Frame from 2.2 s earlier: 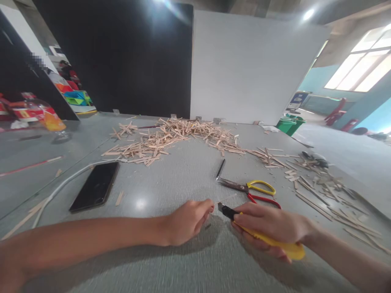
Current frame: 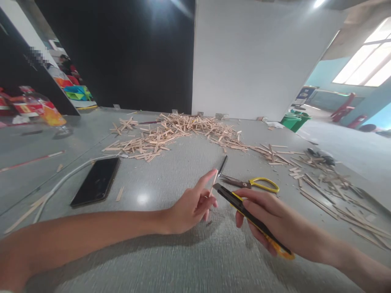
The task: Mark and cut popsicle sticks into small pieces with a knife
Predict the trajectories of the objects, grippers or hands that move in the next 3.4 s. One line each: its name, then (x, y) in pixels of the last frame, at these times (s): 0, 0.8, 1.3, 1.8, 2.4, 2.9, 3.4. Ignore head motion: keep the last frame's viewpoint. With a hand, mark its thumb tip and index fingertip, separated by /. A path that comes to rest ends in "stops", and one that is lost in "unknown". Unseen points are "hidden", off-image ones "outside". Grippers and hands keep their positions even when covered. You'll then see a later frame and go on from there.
yellow and black utility knife: (253, 221) (234, 225) (249, 227) (247, 230) (255, 222) (280, 177) (268, 176)
wooden popsicle stick: (213, 184) (209, 188) (211, 191) (213, 191) (215, 199) (209, 195) (212, 201)
left hand: (216, 199)/(215, 171) (214, 201)/(212, 183) (215, 207)/(214, 183) (215, 208)/(216, 185) (225, 213)/(220, 197) (220, 198)/(222, 184) (221, 204)/(216, 212)
right hand: (237, 201)/(236, 216) (227, 207)/(234, 224) (226, 216)/(231, 228) (230, 213)/(237, 228) (238, 211)/(250, 225) (264, 172)/(269, 177) (268, 179)/(269, 170)

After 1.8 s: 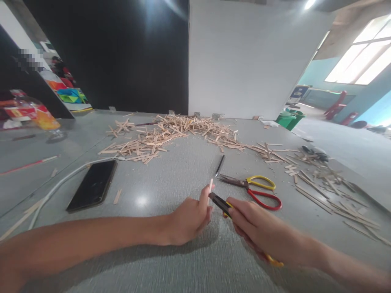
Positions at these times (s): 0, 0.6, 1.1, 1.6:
yellow and black utility knife: (244, 227) (251, 219) (275, 175) (263, 174)
wooden popsicle stick: (210, 190) (212, 198) (207, 195) (209, 201)
left hand: (212, 207)/(213, 185) (222, 212)/(218, 197) (217, 197)/(219, 183) (218, 203)/(213, 212)
right hand: (227, 211)/(235, 226) (234, 209)/(247, 222) (259, 170)/(264, 175) (262, 177)/(263, 168)

